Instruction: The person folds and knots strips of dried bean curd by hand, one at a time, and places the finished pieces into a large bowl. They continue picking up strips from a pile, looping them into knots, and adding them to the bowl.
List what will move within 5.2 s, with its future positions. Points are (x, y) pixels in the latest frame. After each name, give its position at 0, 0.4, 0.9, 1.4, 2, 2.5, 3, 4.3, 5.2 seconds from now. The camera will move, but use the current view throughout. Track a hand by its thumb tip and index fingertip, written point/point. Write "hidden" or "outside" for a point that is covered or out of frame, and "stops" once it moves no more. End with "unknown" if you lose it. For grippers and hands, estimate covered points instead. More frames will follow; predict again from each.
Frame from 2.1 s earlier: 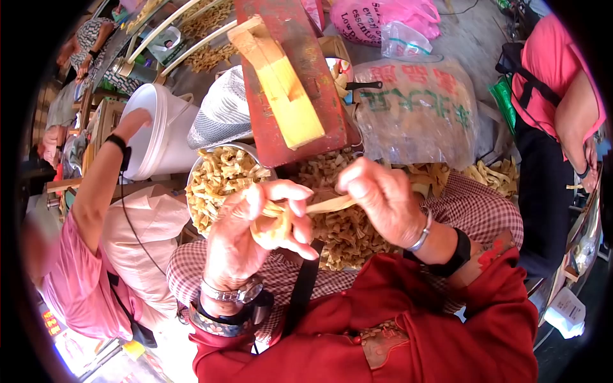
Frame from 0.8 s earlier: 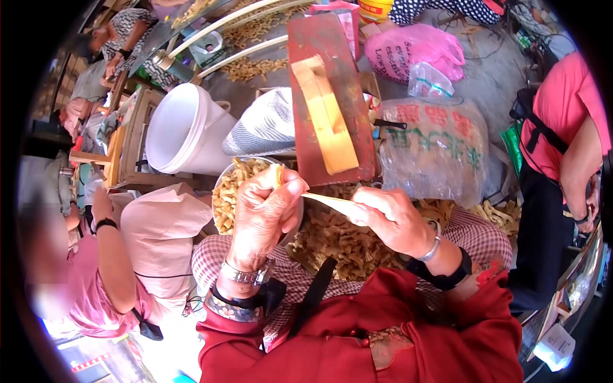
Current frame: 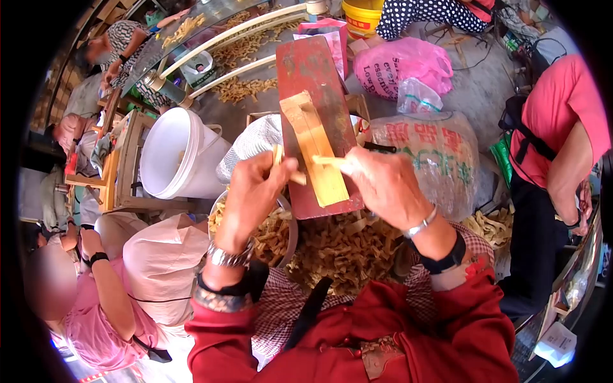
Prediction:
long dried bean curd strip: (330, 162) (337, 275) (339, 230) (326, 247) (333, 245) (335, 250) (326, 234) (315, 174) (350, 277)
left hand: (295, 162)/(297, 173) (345, 254)/(345, 273) (328, 247)/(332, 241) (320, 243)/(321, 226) (336, 230)/(343, 200) (326, 222)/(361, 231) (291, 211)/(327, 215) (282, 169)/(288, 166) (344, 250)/(349, 263)
right hand: (351, 167)/(355, 167) (306, 326)/(313, 320) (345, 222)/(348, 225) (332, 244)/(330, 235) (340, 222)/(336, 215) (367, 219)/(359, 206) (355, 235)/(357, 231) (352, 173)/(370, 178) (294, 333)/(298, 323)

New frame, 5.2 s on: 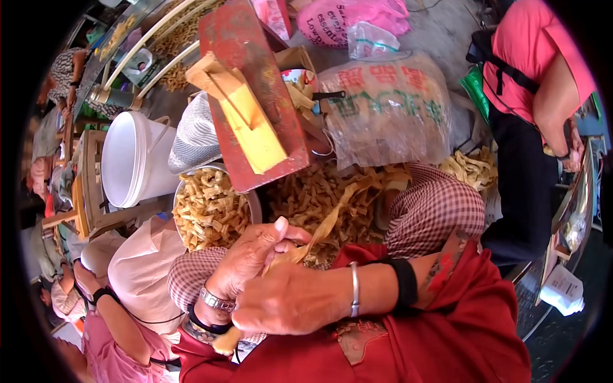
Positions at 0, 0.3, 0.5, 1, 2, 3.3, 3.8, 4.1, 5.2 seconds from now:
long dried bean curd strip: (302, 251) (296, 211) (266, 206) (261, 233) (264, 218) (254, 223) (217, 170) (204, 94) (316, 280)
left hand: (287, 221)/(304, 233) (283, 223)/(291, 223) (267, 230)/(267, 222) (241, 237)/(229, 223) (194, 215)/(251, 207) (250, 215)/(253, 211) (176, 177)/(185, 171) (178, 105)/(183, 102) (300, 279)/(308, 268)
right hand: (251, 326)/(252, 315) (259, 319)/(262, 307) (267, 210)/(278, 207) (253, 239)/(262, 222) (298, 190)/(304, 193) (273, 234)/(278, 226) (258, 162)/(278, 161) (241, 73)/(262, 78) (262, 369)/(269, 360)

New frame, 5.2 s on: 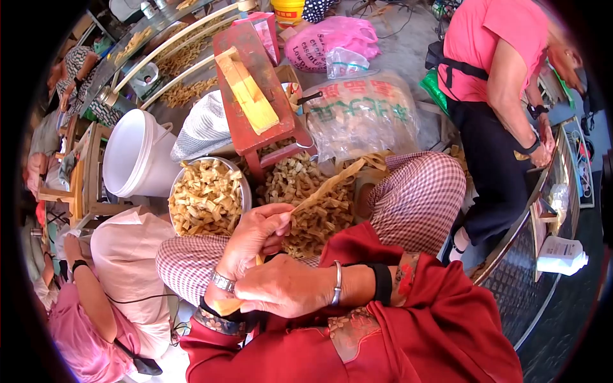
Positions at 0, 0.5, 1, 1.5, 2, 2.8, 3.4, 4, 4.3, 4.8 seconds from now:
long dried bean curd strip: (302, 206) (255, 238) (288, 235) (280, 238) (283, 236) (283, 205) (247, 149) (275, 123) (293, 205) (273, 218)
left hand: (287, 215)/(295, 212) (249, 260)/(248, 252) (263, 253)/(253, 248) (284, 238)/(280, 210) (263, 217)/(290, 211) (252, 195)/(272, 192) (222, 147)/(225, 151) (238, 131)/(239, 136) (279, 195)/(291, 211) (273, 228)/(276, 229)
right hand: (245, 311)/(253, 298) (252, 237)/(254, 230) (265, 247)/(269, 242) (276, 230)/(275, 225) (284, 216)/(285, 182) (302, 205)/(302, 206) (272, 144)/(283, 146) (286, 125)/(287, 124) (252, 249)/(254, 245) (272, 210)/(274, 205)

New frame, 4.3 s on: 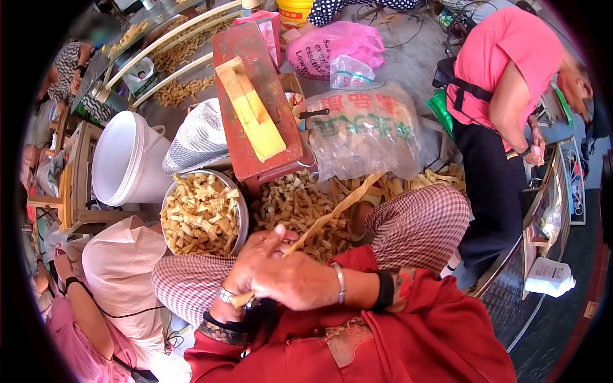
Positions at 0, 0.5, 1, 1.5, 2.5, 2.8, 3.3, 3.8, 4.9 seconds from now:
long dried bean curd strip: (299, 241) (281, 263) (279, 292) (286, 291) (281, 239) (275, 240) (250, 104) (294, 164) (275, 243)
left hand: (283, 227)/(293, 241) (280, 269)/(283, 268) (278, 294)/(264, 272) (301, 283)/(296, 255) (254, 235)/(274, 236) (244, 229)/(251, 227) (217, 104)/(225, 106) (246, 194)/(242, 186) (267, 255)/(266, 254)
right hand: (259, 291)/(262, 287) (284, 260)/(285, 255) (277, 288)/(280, 274) (289, 273)/(279, 267) (313, 237)/(310, 235) (296, 239)/(302, 248) (284, 96)/(295, 101) (308, 169)/(310, 173) (279, 236)/(271, 245)

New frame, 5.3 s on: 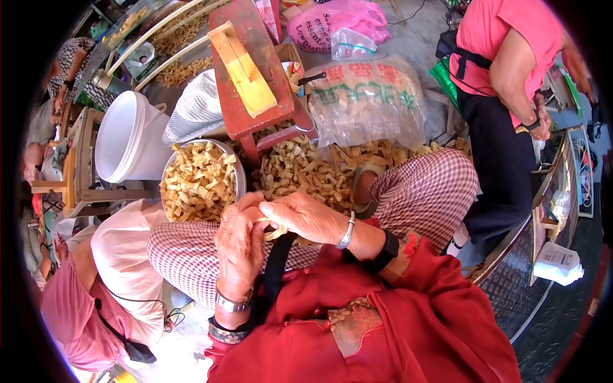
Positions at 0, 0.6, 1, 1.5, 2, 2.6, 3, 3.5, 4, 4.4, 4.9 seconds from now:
long dried bean curd strip: (273, 228) (256, 224) (265, 226) (282, 206) (264, 191) (241, 53) (262, 150) (266, 191) (265, 204) (261, 223) (274, 223)
left hand: (265, 219)/(263, 214) (238, 220)/(246, 192) (269, 214)/(275, 191) (211, 202)/(253, 195) (230, 180)/(243, 183) (214, 56)/(219, 59) (241, 148)/(246, 161) (274, 181)/(281, 179) (256, 210)/(257, 201) (259, 218)/(257, 203) (265, 212)/(275, 190)
right hand: (264, 208)/(277, 227) (263, 222)/(261, 210) (273, 208)/(272, 199) (317, 192)/(326, 191) (287, 198)/(294, 203) (270, 45)/(278, 47) (278, 151)/(283, 148) (269, 207)/(273, 206) (271, 190)/(276, 202) (269, 208)/(268, 207) (275, 208)/(272, 200)

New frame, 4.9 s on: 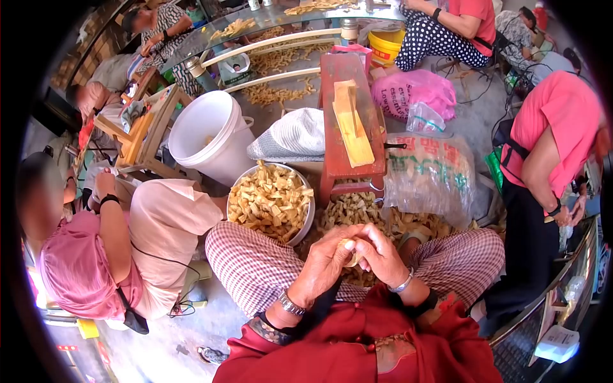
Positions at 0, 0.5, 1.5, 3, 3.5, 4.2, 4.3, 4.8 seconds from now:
long dried bean curd strip: (351, 254) (360, 246) (346, 212) (330, 265) (356, 220) (347, 219) (347, 218) (333, 215)
left hand: (352, 242)/(359, 229) (315, 228)/(343, 237) (321, 196)/(322, 196) (348, 227)/(358, 233) (337, 208)/(345, 208) (327, 208)/(338, 205) (326, 207)/(338, 204) (315, 205)/(326, 199)
right hand: (356, 242)/(352, 236) (393, 241)/(398, 246) (374, 220)/(380, 226) (327, 278)/(336, 275) (367, 225)/(359, 236) (356, 225)/(344, 230) (354, 224)/(342, 229) (338, 223)/(329, 230)

